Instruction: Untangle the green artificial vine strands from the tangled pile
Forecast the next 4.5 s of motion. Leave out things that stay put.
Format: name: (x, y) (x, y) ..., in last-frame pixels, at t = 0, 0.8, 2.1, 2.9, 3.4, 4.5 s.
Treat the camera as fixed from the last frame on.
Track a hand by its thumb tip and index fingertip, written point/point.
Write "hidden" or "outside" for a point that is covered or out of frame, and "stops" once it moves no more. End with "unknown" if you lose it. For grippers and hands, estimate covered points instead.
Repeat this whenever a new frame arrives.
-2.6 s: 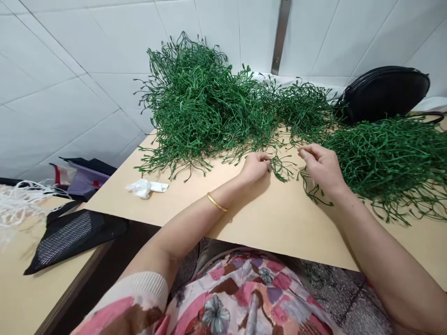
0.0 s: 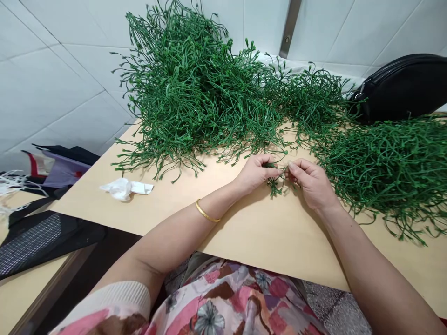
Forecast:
left hand: (284, 173)/(276, 172) (285, 174)/(283, 177) (286, 163)/(281, 171) (277, 178)/(271, 178) (277, 177)/(277, 178) (271, 168)/(269, 164)
right hand: (286, 165)/(288, 173) (285, 171)/(290, 167) (285, 169)/(285, 171) (294, 175)/(294, 176) (286, 175)/(280, 170) (378, 155)/(371, 144)

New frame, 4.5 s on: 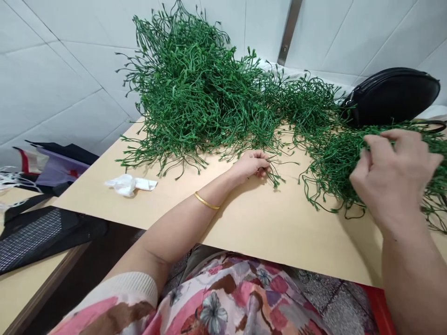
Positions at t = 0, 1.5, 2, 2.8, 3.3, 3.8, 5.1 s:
left hand: (271, 166)/(268, 163) (278, 165)/(275, 168) (277, 164)/(274, 168) (279, 161)/(271, 167) (279, 161)/(273, 167) (285, 162)/(278, 168) (288, 165)/(278, 171)
right hand: (364, 154)/(358, 144) (281, 167)/(279, 170) (279, 166)/(279, 169) (307, 148)/(306, 156) (276, 164)/(276, 165) (287, 157)/(288, 165) unknown

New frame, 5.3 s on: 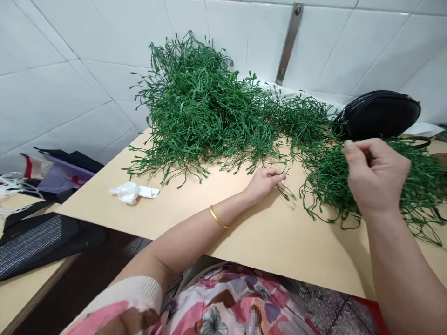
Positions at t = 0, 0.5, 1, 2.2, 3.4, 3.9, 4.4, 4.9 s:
small bunch of green vine strands: (283, 187) (274, 180) (275, 181) (282, 186) (276, 184) (275, 183) (273, 179) (273, 178)
left hand: (286, 175)/(282, 181) (275, 169)/(270, 169) (275, 174)/(273, 172) (279, 181)/(275, 183) (282, 174)/(277, 181) (280, 175)/(272, 184) (274, 169)/(276, 177) (275, 172)/(272, 177)
right hand: (332, 151)/(326, 156) (324, 180)/(324, 169) (286, 184)/(279, 179) (288, 175)/(284, 183) (279, 182)/(275, 187) (278, 185)/(278, 192) (304, 172)/(299, 175) (278, 182)/(274, 176)

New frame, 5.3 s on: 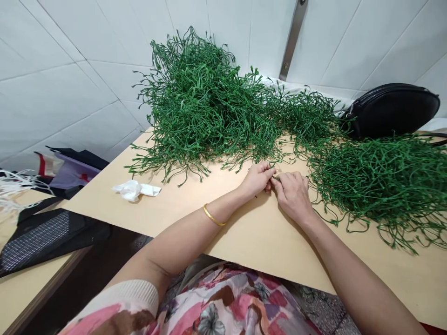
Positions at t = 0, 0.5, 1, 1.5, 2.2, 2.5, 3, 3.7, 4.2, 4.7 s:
small bunch of green vine strands: (273, 178) (274, 181) (275, 171) (268, 177) (286, 188) (285, 182) (273, 183) (263, 182) (266, 187) (261, 185)
left hand: (277, 171)/(273, 175) (279, 174)/(274, 179) (277, 168)/(272, 174) (275, 164)/(276, 167) (298, 182)/(293, 187) (280, 162)/(279, 165) (279, 168)/(277, 170) (278, 170)/(273, 172) (280, 174)/(272, 180) (274, 172)/(266, 172)
right hand: (275, 182)/(276, 186) (277, 185)/(278, 194) (285, 204)/(291, 215) (370, 166)/(389, 162) (292, 172)/(291, 172) (294, 171)/(291, 169) (292, 171)/(289, 166) (295, 167)/(287, 165) (287, 175)/(281, 171) (278, 181)/(278, 182)

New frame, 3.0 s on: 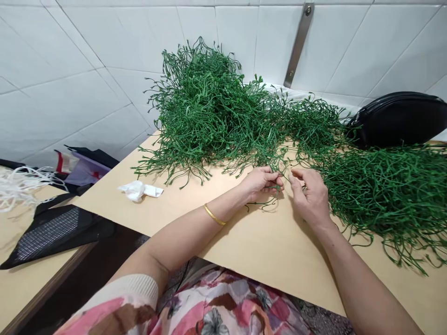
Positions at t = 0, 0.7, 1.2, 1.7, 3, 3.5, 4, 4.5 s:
small bunch of green vine strands: (272, 190) (262, 189) (265, 194) (261, 191) (259, 193) (272, 180) (265, 194) (267, 188)
left hand: (280, 175)/(276, 177) (278, 177)/(273, 179) (279, 182)/(271, 187) (273, 178)/(266, 178) (272, 183)/(264, 185) (269, 170)/(266, 177) (273, 181)/(269, 182) (274, 181)/(270, 179)
right hand: (291, 179)/(289, 173) (295, 175)/(286, 173) (286, 183)/(281, 178) (278, 189)/(277, 189) (275, 188)/(271, 192) (280, 184)/(275, 188) (276, 184)/(269, 183) (279, 185)/(275, 185)

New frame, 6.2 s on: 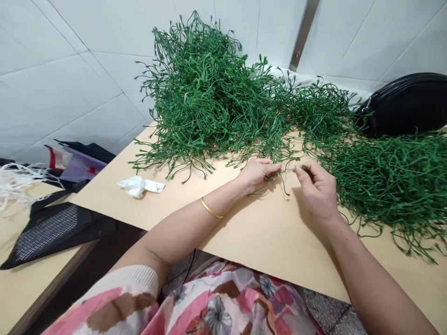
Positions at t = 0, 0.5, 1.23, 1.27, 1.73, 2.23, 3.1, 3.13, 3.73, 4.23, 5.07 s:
small bunch of green vine strands: (275, 179) (274, 179) (270, 181) (270, 179) (268, 183) (266, 187) (277, 173) (277, 173) (268, 178) (276, 185) (277, 181)
left hand: (285, 165)/(275, 172) (283, 169)/(272, 174) (278, 166)/(269, 171) (280, 166)/(269, 171) (284, 172)/(272, 176) (284, 170)/(269, 167) (279, 174)/(277, 171) (279, 175)/(278, 172) (276, 172)/(275, 172) (287, 176)/(276, 176) (280, 178)/(275, 176)
right hand: (297, 169)/(295, 175) (284, 176)/(280, 171) (276, 184)/(282, 195) (279, 181)/(284, 192) (333, 158)/(328, 169) (385, 161)/(384, 140) (291, 178)/(282, 168) (291, 178)/(281, 168) (302, 175)/(292, 169) (286, 176)/(287, 174) (291, 177)/(282, 173)

